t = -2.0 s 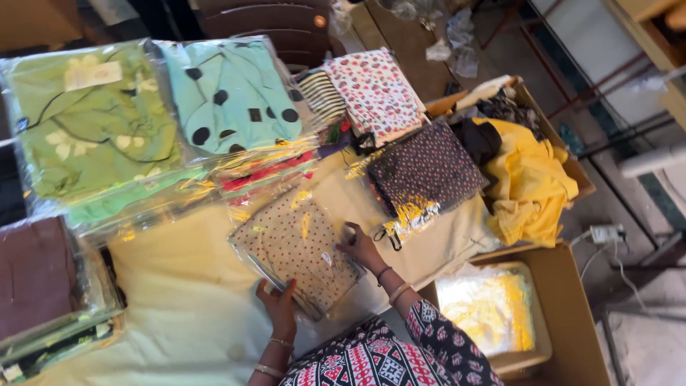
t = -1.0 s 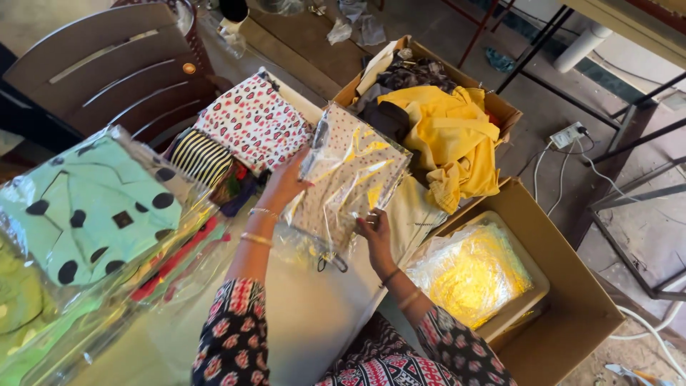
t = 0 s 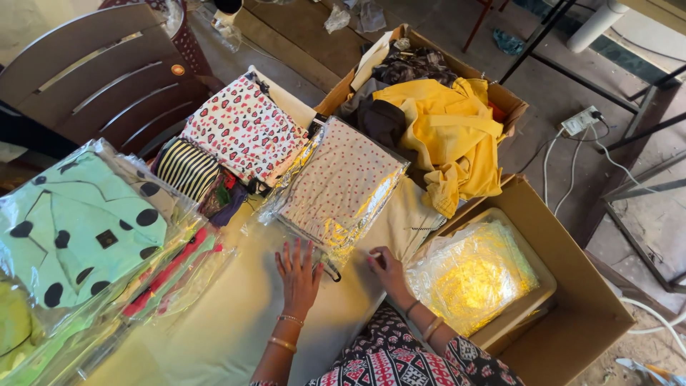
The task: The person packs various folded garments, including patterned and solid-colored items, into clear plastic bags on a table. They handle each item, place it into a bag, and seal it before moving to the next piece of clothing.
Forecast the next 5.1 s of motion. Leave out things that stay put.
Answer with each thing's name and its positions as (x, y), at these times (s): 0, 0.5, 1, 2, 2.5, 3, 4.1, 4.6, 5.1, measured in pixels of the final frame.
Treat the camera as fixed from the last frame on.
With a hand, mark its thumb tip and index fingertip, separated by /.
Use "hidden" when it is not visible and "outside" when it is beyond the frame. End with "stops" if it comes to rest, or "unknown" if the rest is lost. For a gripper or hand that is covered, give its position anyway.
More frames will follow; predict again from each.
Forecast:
clear plastic bag: hidden hidden hidden (500, 268) (493, 275) (310, 266) (270, 313) (271, 302) (271, 302)
left hand: (322, 263)/(310, 241) (319, 225)/(321, 217) (392, 299)/(399, 281) (412, 294)/(419, 276) (405, 285)/(407, 275) (298, 309)/(296, 293) outside/(242, 385) outside outside
right hand: (368, 259)/(372, 252) (370, 274)/(373, 269) (469, 302)/(478, 298) (531, 300)/(533, 301) (511, 302)/(515, 294) (378, 272)/(377, 251) (313, 341)/(291, 324) (315, 330)/(298, 311) (283, 328)/(275, 310)

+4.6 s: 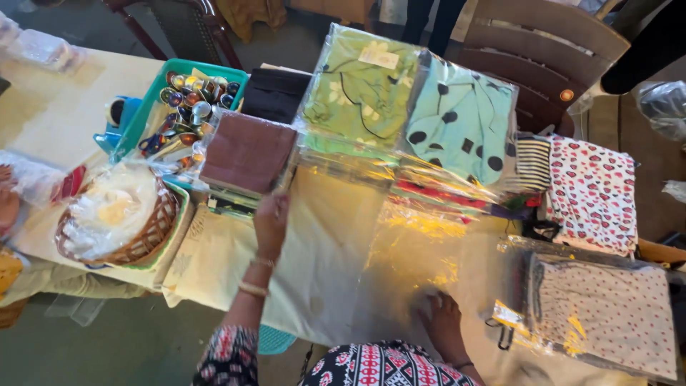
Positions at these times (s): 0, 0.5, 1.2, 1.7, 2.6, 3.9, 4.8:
folded black garment: (275, 95) (275, 95) (290, 95) (277, 77) (394, 261) (430, 297) (454, 369)
left hand: (285, 199)/(286, 196) (269, 95)/(251, 84) (282, 92)/(290, 65) (264, 76)/(264, 63) (380, 244)/(394, 220) (394, 294)/(396, 277) (394, 311)/(394, 303)
right hand: (416, 313)/(425, 290) (409, 283)/(422, 270) (412, 292)/(422, 280) (409, 292)/(421, 278) (433, 285)/(433, 276) (432, 304)/(449, 291) (455, 381)/(476, 369)

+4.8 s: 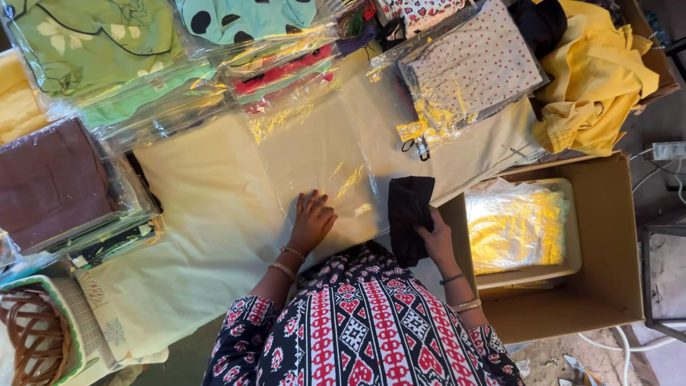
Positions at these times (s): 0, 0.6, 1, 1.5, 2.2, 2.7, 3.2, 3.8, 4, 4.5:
clear plastic bag: (316, 166) (307, 158) (314, 178) (309, 157) (311, 167) (311, 168) (305, 160) (301, 164) (310, 166) (321, 169)
folded black garment: (409, 219) (407, 204) (361, 195) (378, 197) (392, 194) (379, 216) (358, 213) (332, 198) (339, 198) (339, 198)
left hand: (335, 218)/(331, 211) (295, 180)/(301, 176) (270, 234)/(266, 231) (301, 172)/(304, 144) (311, 208)/(296, 184) (332, 212)/(327, 209) (332, 203)/(332, 194) (336, 215)/(338, 203) (336, 220)/(337, 206) (323, 227)/(326, 212)
right hand: (417, 227)/(425, 205) (415, 215)/(423, 191) (373, 203)/(375, 178) (389, 208)/(392, 184) (405, 207)/(410, 184) (395, 235)/(393, 211) (373, 231)/(367, 207) (345, 211)/(344, 181) (358, 205)/(367, 174) (341, 237)/(335, 209)

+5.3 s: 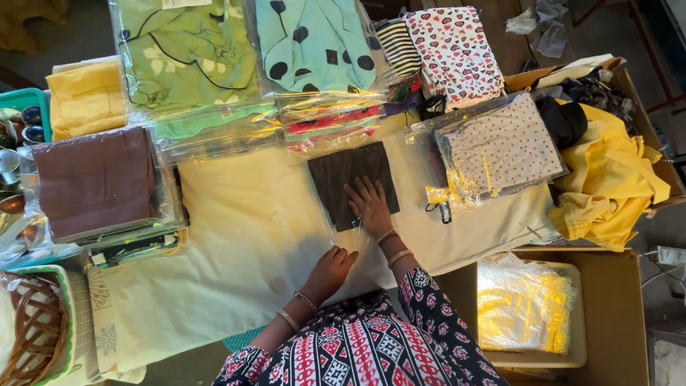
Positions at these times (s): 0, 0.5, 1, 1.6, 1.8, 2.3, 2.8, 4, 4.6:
clear plastic bag: (356, 209) (359, 207) (359, 208) (361, 215) (363, 215) (364, 203) (360, 211) (171, 222) (81, 183)
folded black garment: (353, 186) (356, 189) (355, 189) (360, 199) (363, 201) (364, 203) (360, 211) (171, 222) (81, 183)
left hand: (346, 268)/(355, 254) (341, 278)/(348, 266) (332, 233)/(321, 230) (336, 254)/(336, 240) (334, 251)/(334, 244) (322, 227)/(322, 221) (323, 238)/(311, 234) (130, 280)/(126, 265) (52, 184)/(6, 174)
right hand: (349, 202)/(345, 184) (377, 264)/(384, 239) (406, 211)/(420, 200) (404, 241)/(403, 222) (407, 241)/(406, 222) (407, 229)/(414, 224) (408, 234)/(414, 228) (230, 248)/(225, 211) (144, 209)/(154, 184)

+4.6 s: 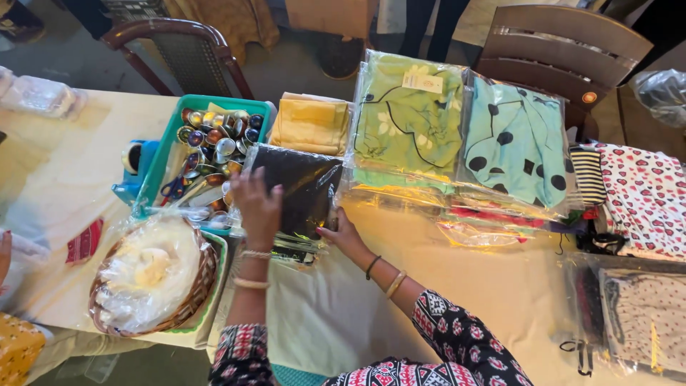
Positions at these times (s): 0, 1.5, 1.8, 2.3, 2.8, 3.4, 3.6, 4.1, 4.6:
clear plastic bag: (294, 193) (285, 191) (279, 187) stops
folded black garment: (294, 193) (285, 191) (279, 187) stops
left hand: (279, 188)/(258, 170) (359, 215)/(341, 184) (357, 217)/(349, 193) outside/(569, 360) outside/(574, 370) outside/(564, 362) outside/(570, 361) (568, 385)/(574, 357) outside/(625, 368)
right hand: (318, 229)/(330, 210) (430, 289)/(431, 270) (464, 337)/(465, 315) outside outside outside outside outside outside

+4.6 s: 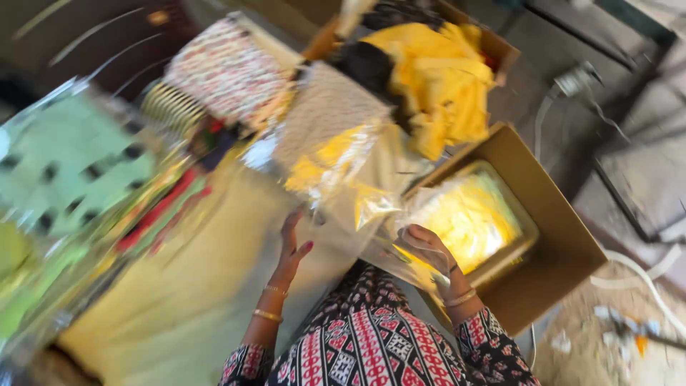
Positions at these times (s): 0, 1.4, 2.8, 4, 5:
clear plastic bag: (364, 220) (234, 282) (206, 300) (227, 327) (229, 302)
left hand: (313, 242)/(301, 214) (200, 323)/(201, 318) (238, 368)/(220, 344) (191, 371)/(175, 351) (154, 305)/(132, 300)
right hand: (413, 226)/(409, 233) (253, 280)/(256, 273) (249, 336)/(238, 324) (264, 302)/(260, 303) (299, 258)/(296, 260)

